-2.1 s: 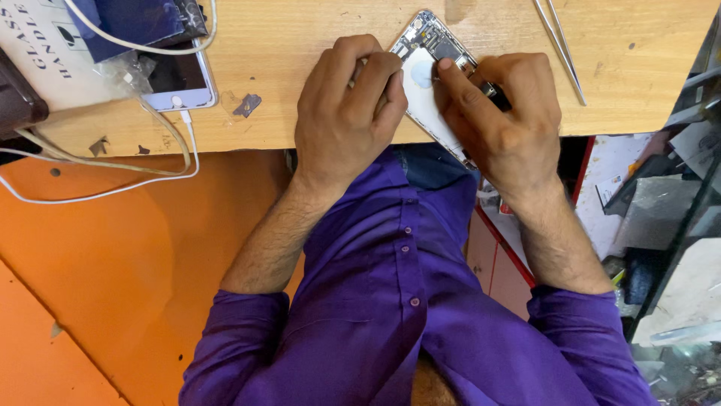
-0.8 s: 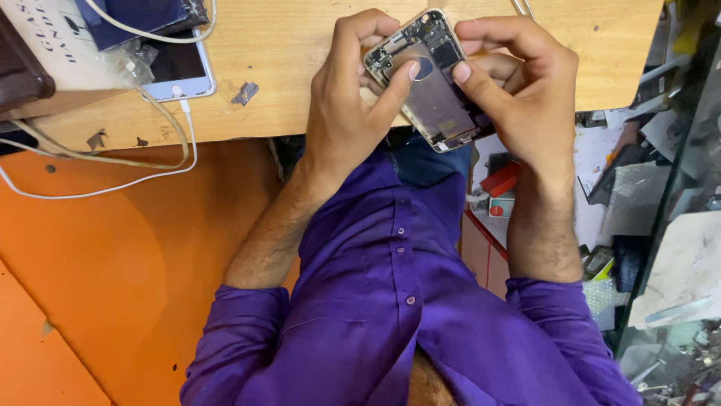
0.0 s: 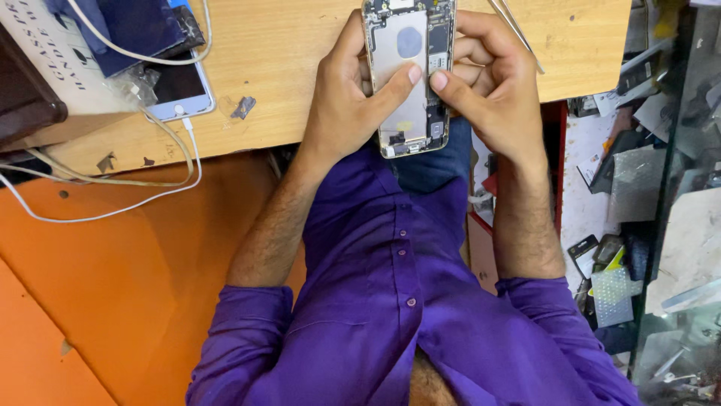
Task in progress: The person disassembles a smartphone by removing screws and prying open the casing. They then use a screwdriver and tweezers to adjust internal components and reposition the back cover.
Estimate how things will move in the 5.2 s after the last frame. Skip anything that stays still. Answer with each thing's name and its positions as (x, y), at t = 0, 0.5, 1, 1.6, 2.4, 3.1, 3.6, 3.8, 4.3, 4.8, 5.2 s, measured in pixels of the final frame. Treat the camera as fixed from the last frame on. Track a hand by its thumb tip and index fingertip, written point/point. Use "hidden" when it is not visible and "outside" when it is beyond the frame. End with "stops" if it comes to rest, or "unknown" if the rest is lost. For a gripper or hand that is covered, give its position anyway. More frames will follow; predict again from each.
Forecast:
opened smartphone housing with exposed circuit board: (410, 70) (412, 66) (402, 73) (398, 72) (398, 76) (408, 83) (408, 83) (409, 81) (406, 81) stops
left hand: (416, 68)/(406, 26) (392, 51)/(383, 0) (419, 59)/(389, 3) (416, 57)/(388, 6) (415, 64)/(384, 9) (378, 33)/(385, 10) (377, 33)/(387, 18) (376, 32)/(386, 14) (379, 39)/(372, 26) (414, 34)/(391, 1) (413, 27)/(401, 10)
right hand: (438, 77)/(448, 22) (443, 67)/(450, 10) (428, 75)/(439, 22) (438, 37)/(437, 35) (424, 71)/outside (427, 64)/(453, 17) (428, 65)/(454, 17) (429, 63)/(457, 14) (424, 62)/(450, 14) stops

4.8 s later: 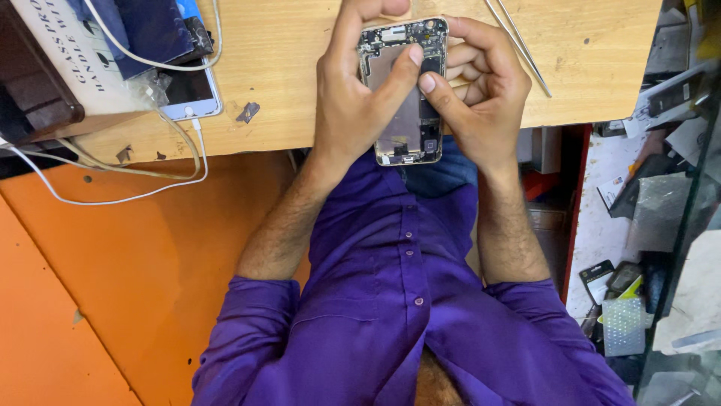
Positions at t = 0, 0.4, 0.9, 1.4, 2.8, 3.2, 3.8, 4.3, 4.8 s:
opened smartphone housing with exposed circuit board: (404, 92) (406, 90) (406, 91) (418, 78) (413, 88) stops
left hand: (416, 48)/(394, 16) (416, 41)/(405, 24) (421, 42)/(407, 20) (337, 56)/(323, 34) (370, 89)/(351, 34) (370, 86)/(354, 31) (372, 91)/(358, 36) stops
right hand: (425, 75)/(451, 27) (424, 75)/(452, 27) (423, 74)/(450, 28) (433, 49)/(443, 0) (389, 39)/(404, 26) (404, 86)/(409, 69) (417, 152)/(416, 139) (422, 159)/(407, 134) (424, 155)/(399, 138)

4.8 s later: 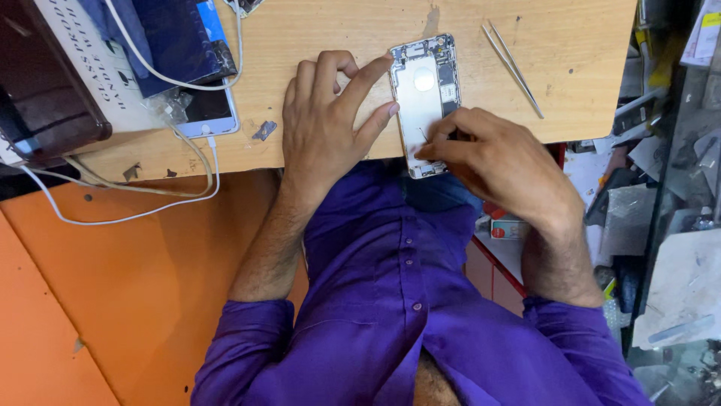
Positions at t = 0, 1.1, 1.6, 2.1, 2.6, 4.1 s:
left hand: (396, 108)/(385, 59) (395, 110)/(381, 60) (396, 111)/(381, 58) (394, 111)/(384, 61) (398, 115)/(380, 59) (404, 124)/(383, 58)
right hand: (441, 168)/(419, 152) (404, 53)/(413, 40) (409, 55)/(417, 47) (415, 48)/(415, 32) (422, 63)/(408, 56) outside

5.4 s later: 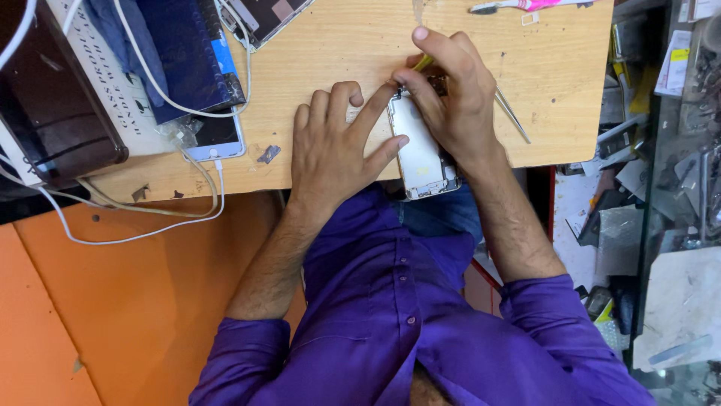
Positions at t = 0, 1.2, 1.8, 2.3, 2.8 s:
yellow-green precision screwdriver: (419, 67) (453, 48) outside outside hidden
left hand: (405, 142)/(390, 86) (430, 124)/(420, 74) (402, 16)/(396, 3) outside outside
right hand: (398, 70)/(414, 30) (431, 67)/(457, 8) outside outside outside

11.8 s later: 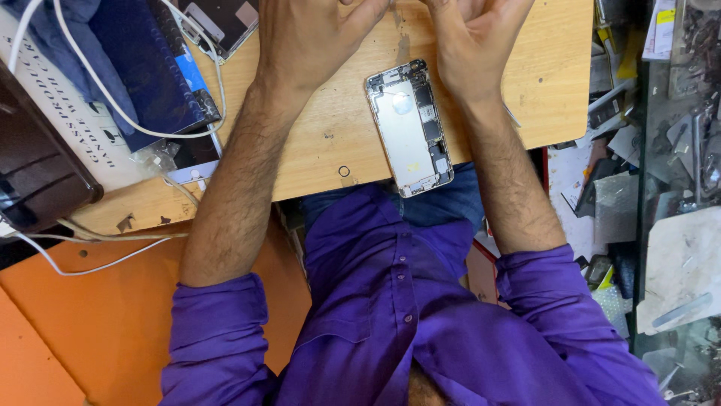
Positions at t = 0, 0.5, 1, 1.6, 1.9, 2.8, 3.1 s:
yellow-green precision screwdriver: hidden (440, 20) (406, 46) (401, 49) (403, 49) (386, 72) (380, 68)
right hand: outside (431, 28)/outside (384, 66)/(435, 6) (382, 66)/(427, 11) (384, 66)/(430, 12) (374, 77)/(379, 43) (378, 82)/(381, 36)

